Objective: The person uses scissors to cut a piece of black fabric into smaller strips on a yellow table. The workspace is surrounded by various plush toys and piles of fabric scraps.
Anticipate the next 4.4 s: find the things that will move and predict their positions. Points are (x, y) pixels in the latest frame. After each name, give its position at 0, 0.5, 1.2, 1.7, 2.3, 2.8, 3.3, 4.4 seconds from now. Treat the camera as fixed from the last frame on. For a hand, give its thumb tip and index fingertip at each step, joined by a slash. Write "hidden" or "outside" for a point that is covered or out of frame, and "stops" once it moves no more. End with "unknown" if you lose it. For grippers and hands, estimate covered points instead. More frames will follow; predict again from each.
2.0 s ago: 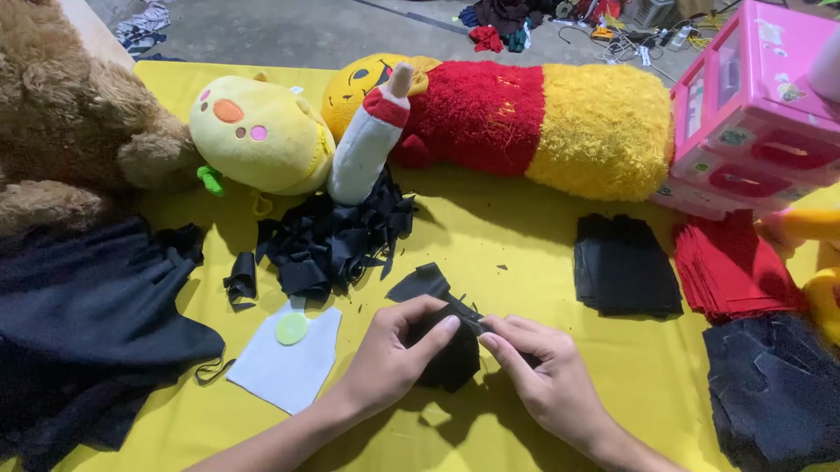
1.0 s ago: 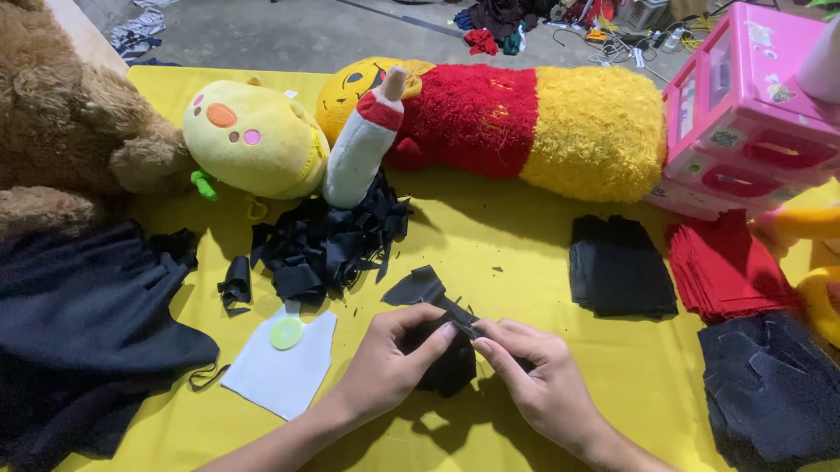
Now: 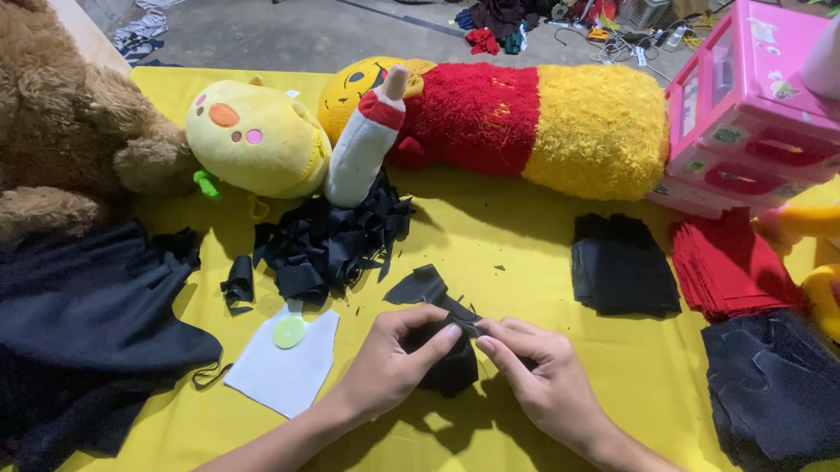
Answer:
black fabric piece: (449, 358) (449, 359) (449, 359) (449, 360) (448, 363) (448, 364) (447, 365) (481, 396)
black thread snips: (493, 340) (492, 339) (493, 338) (492, 339) (492, 343) (492, 342) (501, 335) (479, 305)
left hand: (459, 331)/(471, 332) (458, 330)/(466, 338) (457, 329)/(472, 336) (456, 329)/(467, 341) (457, 333)/(465, 346) (460, 335)/(459, 355) (462, 337)/(466, 352) (445, 365)/(460, 365)
right hand: (482, 345)/(465, 333) (481, 346)/(467, 333) (481, 346)/(467, 333) (479, 348)/(465, 334) (480, 349)/(464, 339) (479, 349)/(460, 337) (490, 335)/(471, 325) (526, 377)/(523, 361)

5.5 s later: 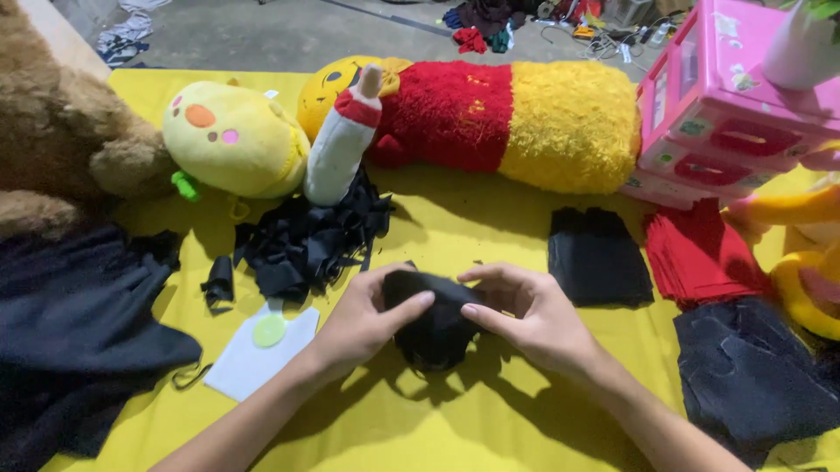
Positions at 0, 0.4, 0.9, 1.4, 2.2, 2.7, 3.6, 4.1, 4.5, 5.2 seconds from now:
black fabric piece: (433, 319) (429, 328) (431, 322) (421, 314) (410, 314) stops
black thread snips: (456, 298) (456, 298) (472, 305) (489, 312) (501, 287) (486, 300) (486, 317) stops
left hand: (433, 300)/(436, 289) (436, 329)/(436, 313) (418, 322)/(405, 300) (428, 319)/(425, 291) (427, 299)/(423, 286) (419, 296)/(423, 292) (433, 308)/(432, 305) stops
right hand: (462, 318)/(456, 277) (463, 320)/(460, 293) (462, 320)/(461, 281) (470, 312)/(468, 277) (485, 299)/(490, 274) (473, 316)/(474, 310) (475, 326)/(457, 310) (475, 326)/(453, 306) stops

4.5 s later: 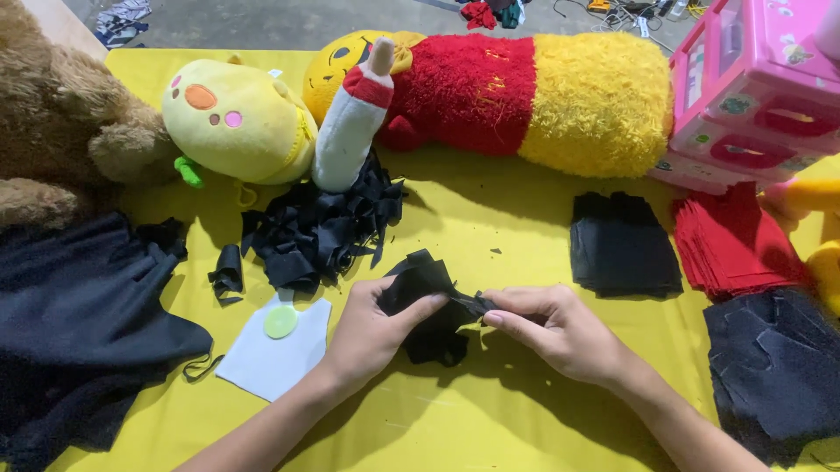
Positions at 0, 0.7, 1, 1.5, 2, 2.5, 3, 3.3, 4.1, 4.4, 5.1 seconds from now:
black fabric piece: (429, 309) (430, 310) (430, 310) (430, 310) (430, 311) (428, 310) (428, 310) (434, 321) (434, 341) (449, 358) (457, 355)
black thread snips: (500, 309) (501, 309) (501, 311) (501, 309) (499, 311) (499, 311) (499, 311) (500, 310) (501, 324) (515, 319) (509, 312)
left hand: (444, 301)/(444, 296) (446, 300)/(442, 299) (447, 304)/(443, 302) (446, 303)/(443, 296) (450, 304)/(444, 285) (450, 309)/(429, 269) (452, 312)/(423, 268) (439, 314)/(434, 287) (455, 319)/(463, 307) (458, 333)/(465, 324) (457, 330)/(465, 311)
right hand: (495, 316)/(471, 297) (494, 315)/(470, 296) (494, 315)/(470, 299) (494, 315)/(470, 296) (494, 317)/(469, 299) (492, 318)/(467, 300) (494, 318)/(470, 299) (497, 316)/(473, 298) (473, 341)/(486, 350) (485, 334)/(475, 337) (481, 341)/(477, 343)

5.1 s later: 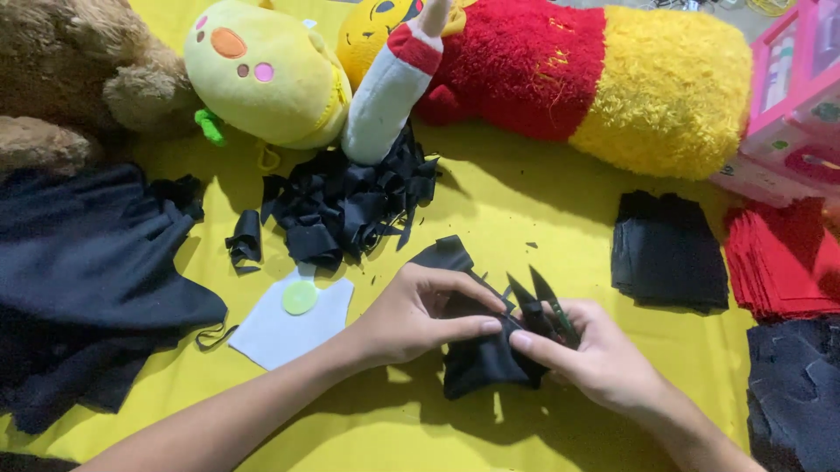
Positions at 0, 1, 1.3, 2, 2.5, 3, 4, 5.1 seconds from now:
black fabric piece: (488, 354) (496, 353) (493, 350) (470, 358) (453, 348) (458, 352) (456, 361) (460, 361)
black thread snips: (545, 312) (561, 330) (562, 316) (545, 350) (550, 329) (544, 338) (537, 347) (532, 345)
left hand: (496, 331)/(505, 310) (494, 336)/(504, 310) (481, 312)/(477, 309) (475, 307)/(488, 313) (473, 334)/(492, 310) (479, 348)/(503, 318) (481, 355)/(504, 328) (480, 354)/(505, 329)
right hand: (513, 340)/(505, 340) (534, 353)/(539, 368) (539, 338)/(553, 360) (543, 379)/(537, 386) (538, 331)/(511, 324) (539, 338)/(508, 343) (526, 357)/(500, 354) (523, 353)/(510, 368)

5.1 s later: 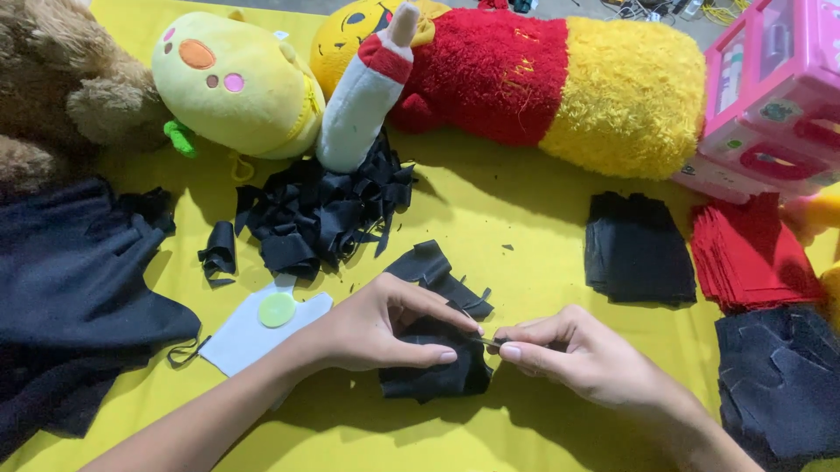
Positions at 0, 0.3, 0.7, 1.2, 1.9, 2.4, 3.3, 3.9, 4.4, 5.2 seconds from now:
black fabric piece: (436, 363) (435, 366) (437, 366) (444, 372) (447, 375) (450, 375) (448, 379) (449, 381) stops
left hand: (456, 356)/(480, 329) (455, 354)/(479, 328) (458, 357)/(482, 327) (465, 354)/(485, 322) (468, 351)/(488, 319) (474, 351)/(490, 313) (471, 361)/(491, 325) (470, 365)/(492, 327) (473, 370)/(495, 326) (476, 373)/(496, 322)
right hand: (500, 353)/(488, 369) (499, 350)/(509, 382) (495, 350)/(505, 380) (498, 347)/(477, 340) (499, 344)/(476, 336) (498, 342)/(478, 345) (494, 344)/(518, 376) (494, 342)/(532, 377) stops

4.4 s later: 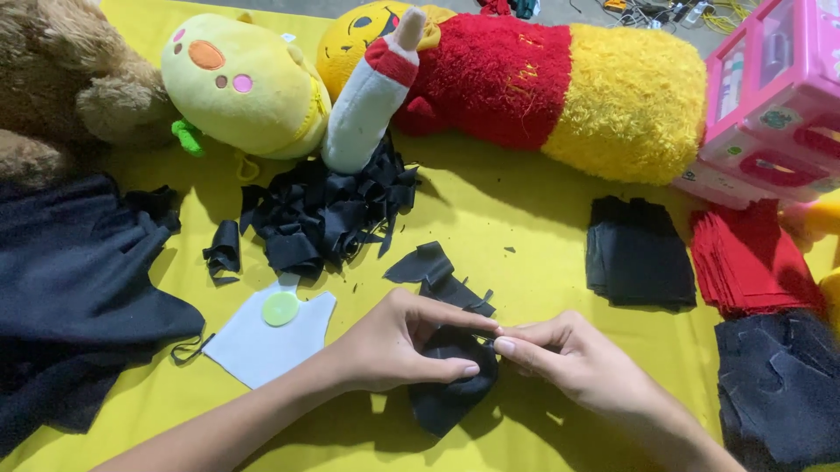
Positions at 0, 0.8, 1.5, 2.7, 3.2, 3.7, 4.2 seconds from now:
left hand: (476, 369)/(499, 326) (480, 372)/(500, 322) (483, 380)/(506, 325) (485, 382)/(507, 322) (485, 383)/(506, 323) (485, 383)/(506, 317) (487, 383)/(508, 312)
right hand: (497, 343)/(533, 379) (496, 342)/(531, 380) (495, 343)/(535, 380) (492, 342)/(514, 386) (490, 341)/(520, 384) (491, 344)/(516, 387) (491, 340)/(541, 374)

